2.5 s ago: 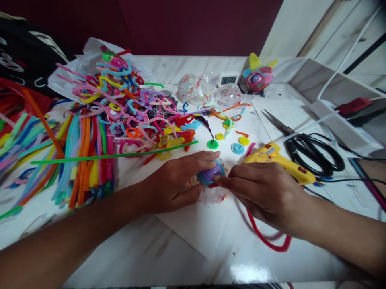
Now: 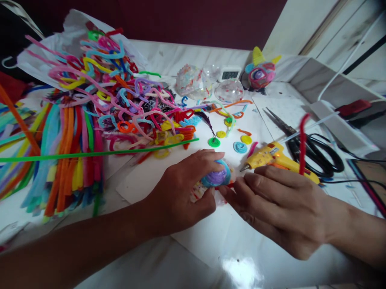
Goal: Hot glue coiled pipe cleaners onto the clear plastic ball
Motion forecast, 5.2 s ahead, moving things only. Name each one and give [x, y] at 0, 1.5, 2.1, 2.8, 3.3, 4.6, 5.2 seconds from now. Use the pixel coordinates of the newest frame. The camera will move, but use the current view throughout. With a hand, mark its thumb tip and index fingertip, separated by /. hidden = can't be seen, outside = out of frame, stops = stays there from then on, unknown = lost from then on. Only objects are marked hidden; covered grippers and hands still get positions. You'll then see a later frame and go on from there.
clear plastic ball with purple and blue coil: [214, 179] [215, 180] [218, 180] [218, 181] [219, 181] [221, 179] [222, 179]
red pipe cleaner: [302, 161] [302, 157] [301, 141] [342, 147] [325, 135] [246, 96] [232, 98]
left hand: [208, 192]/[227, 175] [212, 189]/[228, 175] [209, 187]/[225, 173] [208, 188]/[225, 173] [210, 187]/[227, 173] [212, 188]/[230, 174] [212, 187]/[236, 178]
right hand: [244, 211]/[229, 196] [241, 194]/[234, 194] [253, 180]/[241, 177] [240, 184]/[238, 190] [239, 175]/[235, 178] [230, 160]/[235, 171] [228, 159]/[228, 163]

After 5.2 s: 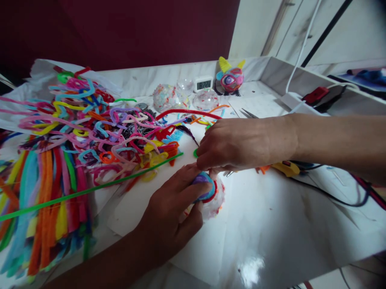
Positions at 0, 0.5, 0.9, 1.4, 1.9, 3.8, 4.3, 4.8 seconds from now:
red pipe cleaner: [202, 113] [197, 117] [193, 120] [187, 132] [252, 171] stops
yellow hot glue gun: [277, 168] [277, 168] [277, 168] [277, 168] hidden hidden [323, 159] hidden

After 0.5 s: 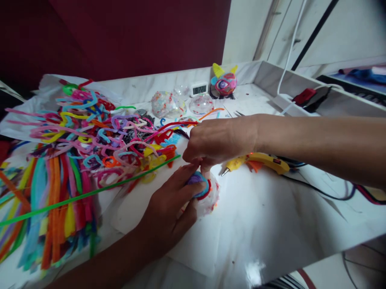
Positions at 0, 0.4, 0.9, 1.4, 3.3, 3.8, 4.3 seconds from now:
red pipe cleaner: [191, 122] [187, 125] [182, 136] [241, 169] stops
yellow hot glue gun: [253, 160] [253, 160] [253, 160] hidden hidden [297, 155] hidden

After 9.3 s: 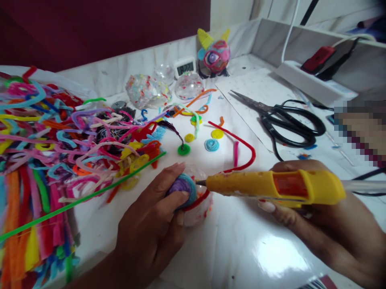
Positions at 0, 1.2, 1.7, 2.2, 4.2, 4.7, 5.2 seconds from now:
yellow hot glue gun: [280, 187] hidden hidden [282, 192] [285, 199] [275, 177] [277, 126]

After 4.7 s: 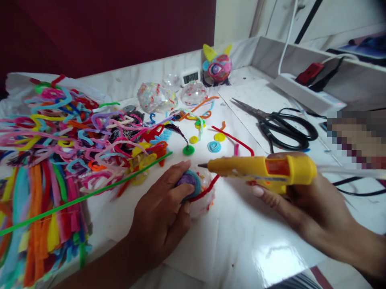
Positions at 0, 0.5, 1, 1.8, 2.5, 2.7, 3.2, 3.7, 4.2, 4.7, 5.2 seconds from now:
red pipe cleaner: [247, 149] [247, 149] [247, 149] [247, 149] [247, 149] [247, 149] [247, 149] [247, 149] [234, 172] [222, 168] [225, 132]
yellow hot glue gun: [268, 170] [271, 129] [243, 118] [241, 117] [231, 105] [232, 99] [218, 109] [205, 120] stops
right hand: [256, 189]/[257, 176] [265, 147]/[272, 134] [242, 128]/[247, 119] [249, 123]/[254, 111] [240, 111]/[246, 100] [239, 102]/[241, 97] unknown

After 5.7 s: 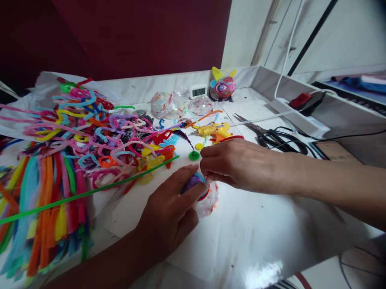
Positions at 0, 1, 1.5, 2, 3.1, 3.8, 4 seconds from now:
red pipe cleaner: [232, 137] [209, 182] [209, 181] [209, 181] [205, 168] [208, 168] [207, 169]
right hand: [206, 176]/[213, 181] [207, 169]/[205, 177] unknown

